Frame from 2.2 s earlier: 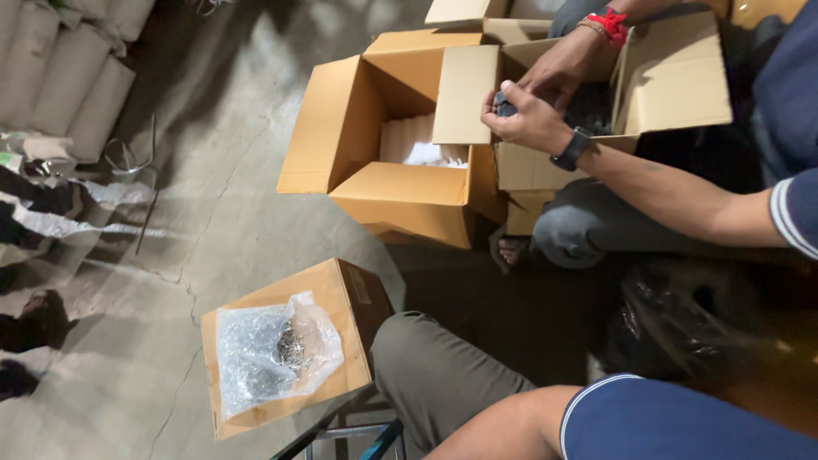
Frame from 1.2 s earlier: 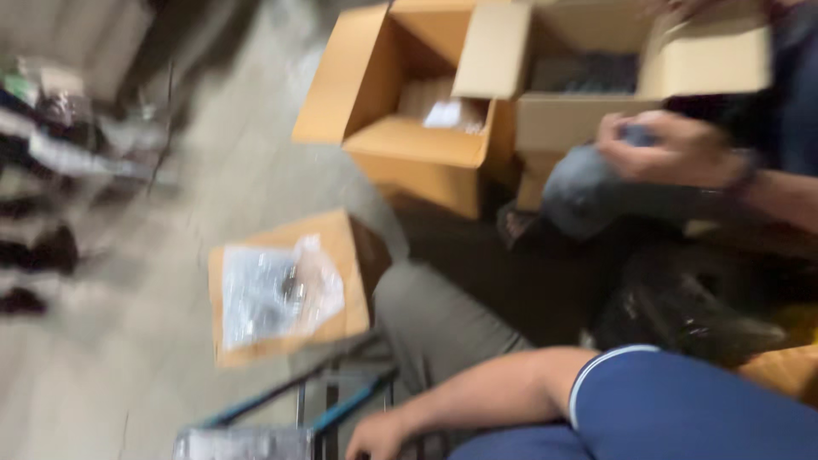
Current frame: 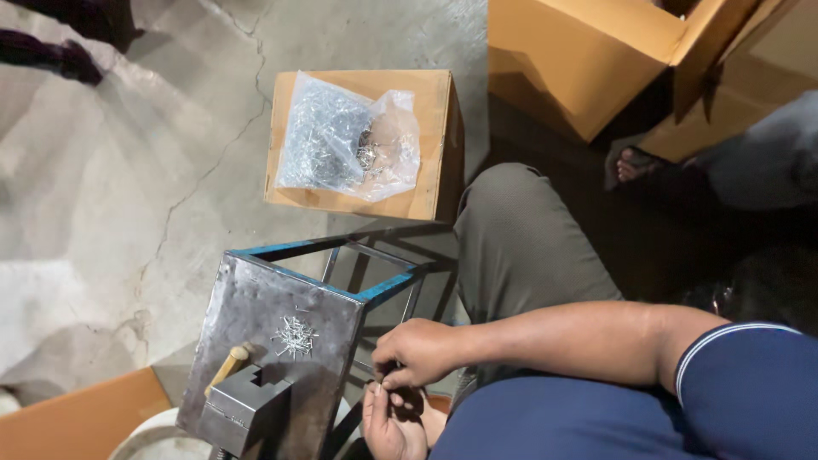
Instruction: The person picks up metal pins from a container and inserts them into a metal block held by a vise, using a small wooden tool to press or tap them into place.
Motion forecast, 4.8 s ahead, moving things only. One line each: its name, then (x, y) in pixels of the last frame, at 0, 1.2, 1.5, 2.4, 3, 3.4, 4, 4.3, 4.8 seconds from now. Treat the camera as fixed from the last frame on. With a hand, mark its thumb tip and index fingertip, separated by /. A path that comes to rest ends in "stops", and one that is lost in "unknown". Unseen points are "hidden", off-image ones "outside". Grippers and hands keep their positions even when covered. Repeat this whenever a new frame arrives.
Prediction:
small silver metal pin: (381, 382) (384, 385) (382, 381) (348, 367) (323, 356) (259, 380) hidden hidden hidden
left hand: (375, 379)/(381, 377) (384, 384)/(392, 373) (382, 379)/(392, 373) (403, 385)/(409, 378) (351, 383)/(353, 382) (337, 373)/(337, 360) (336, 365)/(340, 352) (332, 374)/(336, 369) (331, 384)/(331, 385)
right hand: (384, 390)/(381, 378) (394, 392)/(389, 381) (392, 387)/(389, 379) (414, 395)/(403, 385) (333, 355)/(328, 347) (266, 375)/(258, 369) (280, 358)/(269, 354) (348, 295)/(341, 287) (315, 298)/(305, 288)

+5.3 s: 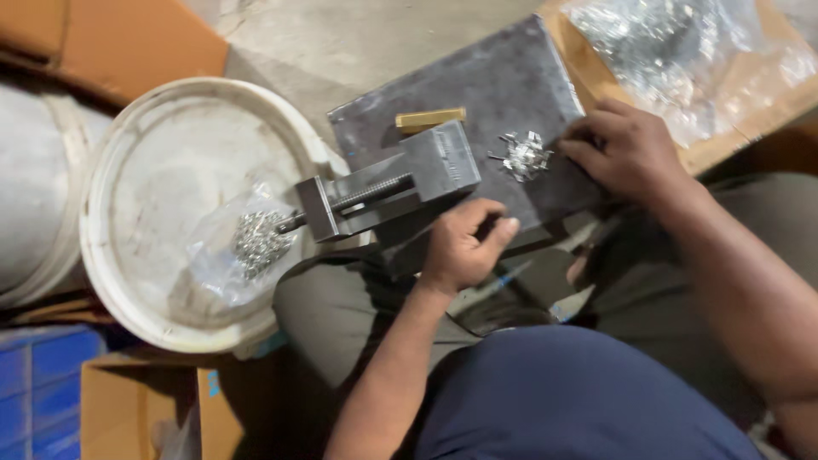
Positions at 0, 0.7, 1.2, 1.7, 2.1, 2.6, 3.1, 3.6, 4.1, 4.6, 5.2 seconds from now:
small silver metal pin: (553, 146) (497, 196) (456, 165) (449, 167) hidden hidden hidden hidden hidden hidden hidden
small silver metal pin: hidden hidden hidden hidden hidden hidden (526, 150) (519, 170) (495, 173) (469, 176) (458, 166)
left hand: (514, 223)/(503, 215) (502, 212)/(513, 212) (510, 213)/(516, 197) (509, 214)/(516, 203) (498, 218)/(501, 211) (489, 219)/(490, 218) (492, 219)/(493, 213) (492, 220)/(492, 214) (494, 210)/(501, 215) (486, 204)/(500, 211) (499, 210)/(511, 205)
right hand: (560, 145)/(563, 131) (518, 196)/(519, 189) (487, 171)/(481, 160) (483, 175)/(473, 158) (553, 156)/(554, 145) (507, 172)/(515, 154) (532, 157)/(537, 148) (527, 178)/(528, 166) (507, 219)/(494, 189) (487, 182)/(487, 172) (470, 174)/(472, 162)

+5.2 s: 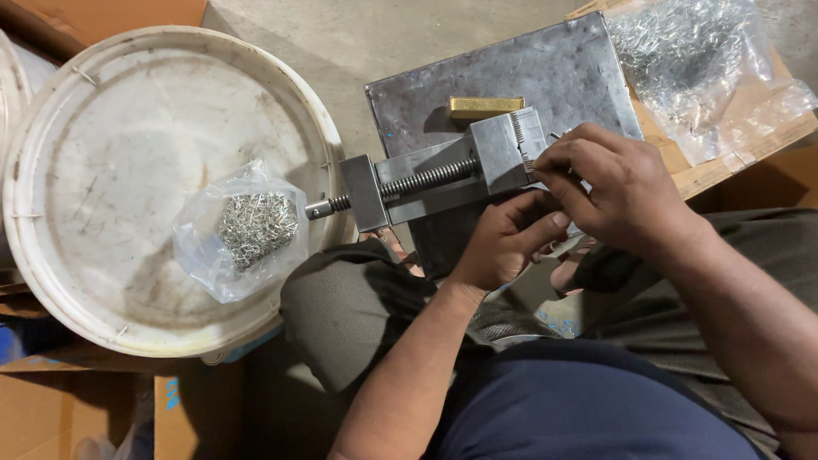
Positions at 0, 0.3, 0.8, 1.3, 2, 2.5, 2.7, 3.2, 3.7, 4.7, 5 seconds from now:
small silver metal pin: hidden hidden hidden hidden (573, 182) (570, 207) (564, 220) (552, 222) (523, 170) (547, 217) (537, 181)
left hand: (561, 219)/(570, 215) (562, 219)/(569, 216) (562, 220)/(570, 217) (553, 218)/(561, 218) (543, 224)/(548, 227) (556, 224)/(562, 204) (555, 218)/(562, 224) (543, 222)/(544, 237) (537, 209)/(539, 230) (535, 212)/(540, 232) (529, 202)/(551, 215)
right hand: (542, 177)/(546, 164) (542, 177)/(545, 161) (541, 173)/(544, 157) (587, 159)/(588, 144) (581, 186)/(585, 177) (591, 208)/(583, 211) (581, 217)/(574, 220) (565, 225)/(564, 220) (535, 175)/(542, 161) (552, 226)/(560, 213) (555, 192)/(560, 180)

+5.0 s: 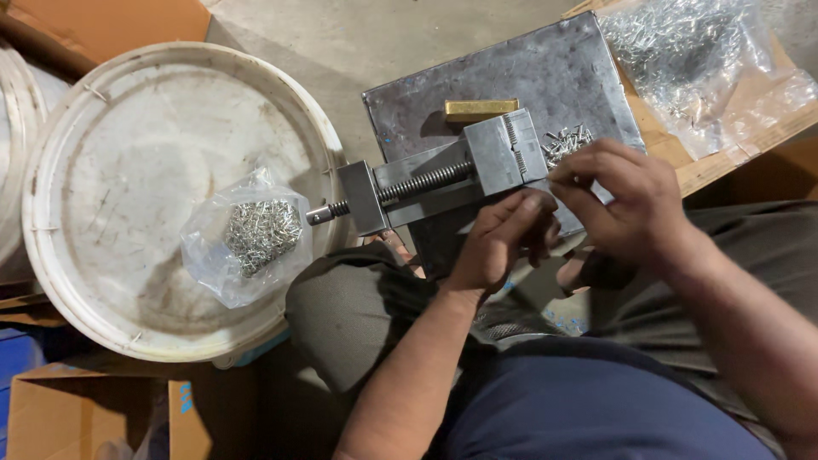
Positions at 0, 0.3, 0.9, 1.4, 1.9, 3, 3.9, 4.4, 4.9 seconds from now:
small silver metal pin: hidden hidden hidden (566, 186) (568, 199) (531, 172) hidden hidden hidden
small silver metal pin: hidden hidden hidden hidden hidden hidden (563, 190) (567, 195) (579, 210)
left hand: (532, 201)/(554, 213) (542, 204)/(558, 210) (539, 209)/(554, 211) (534, 214)/(546, 215) (562, 224)/(563, 200) (542, 203)/(561, 204) (538, 211)/(554, 209) (539, 215)/(550, 209) (553, 220)/(560, 202)
right hand: (557, 190)/(561, 178) (544, 177)/(546, 163) (597, 160)/(598, 151) (577, 186)/(582, 176) (581, 200)/(577, 206) (551, 172)/(555, 162) (587, 191)/(590, 178) (572, 216)/(570, 198) (588, 206)/(586, 207)

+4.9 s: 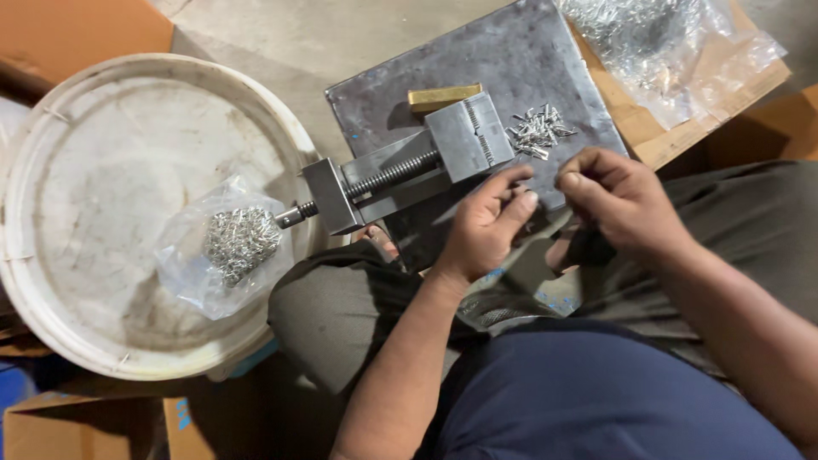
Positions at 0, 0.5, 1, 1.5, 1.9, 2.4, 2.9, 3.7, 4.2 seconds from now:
small silver metal pin: (555, 185) (530, 190) (499, 155) (498, 157) (497, 156) hidden hidden hidden hidden
left hand: (530, 198)/(536, 180) (522, 190)/(531, 205) (525, 188)/(536, 188) (527, 191)/(538, 187) (527, 190)/(539, 189) (526, 192)/(537, 183) (518, 208)/(526, 181) (532, 212)/(534, 194) (536, 210)/(538, 194)
right hand: (563, 181)/(562, 182) (541, 194)/(546, 183) (511, 163)/(515, 149) (512, 165)/(516, 150) (512, 164)/(513, 150) (522, 160)/(521, 141) (582, 150)/(585, 137) (560, 146)/(568, 139) (572, 144)/(572, 147)

